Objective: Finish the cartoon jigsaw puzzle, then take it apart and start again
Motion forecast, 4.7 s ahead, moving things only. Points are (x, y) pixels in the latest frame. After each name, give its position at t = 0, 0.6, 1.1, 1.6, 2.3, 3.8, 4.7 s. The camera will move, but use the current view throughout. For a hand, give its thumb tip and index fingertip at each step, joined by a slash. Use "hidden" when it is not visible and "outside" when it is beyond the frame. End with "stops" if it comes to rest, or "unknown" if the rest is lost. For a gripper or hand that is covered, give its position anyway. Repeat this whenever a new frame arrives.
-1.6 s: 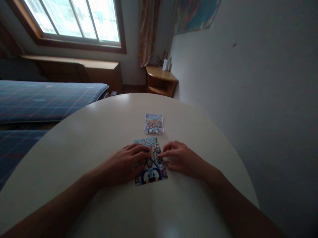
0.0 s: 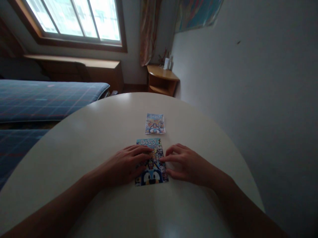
cartoon jigsaw puzzle: (151, 161) (151, 161) (151, 161) (151, 161) (151, 161) (148, 162) (185, 131)
left hand: (144, 165)/(154, 159) (145, 166)/(154, 159) (144, 166)/(153, 158) (144, 163)/(156, 160) (142, 159)/(150, 153) (133, 150)/(136, 139) (132, 151)/(136, 138)
right hand: (166, 173)/(160, 162) (168, 164)/(162, 161) (166, 165)/(160, 161) (164, 169)/(159, 163) (162, 161)/(158, 157) (146, 171)/(144, 150) (177, 140)/(175, 129)

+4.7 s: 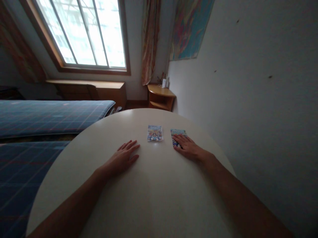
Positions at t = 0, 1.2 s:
cartoon jigsaw puzzle: (180, 139) (186, 133)
small cartoon reference picture card: (155, 134) (169, 131)

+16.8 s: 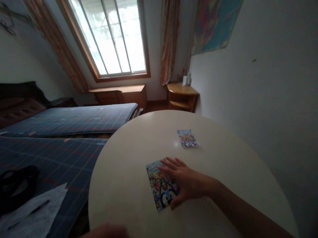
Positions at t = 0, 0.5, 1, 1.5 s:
cartoon jigsaw puzzle: (163, 183) (166, 159) (169, 164) (171, 168)
left hand: (134, 214)/(137, 199) (158, 147)/(159, 145) (157, 148)/(158, 148) (161, 150)/(161, 149)
right hand: (171, 202)/(158, 167) (165, 177)/(166, 150) (165, 170)/(169, 147) (174, 152)/(172, 143)

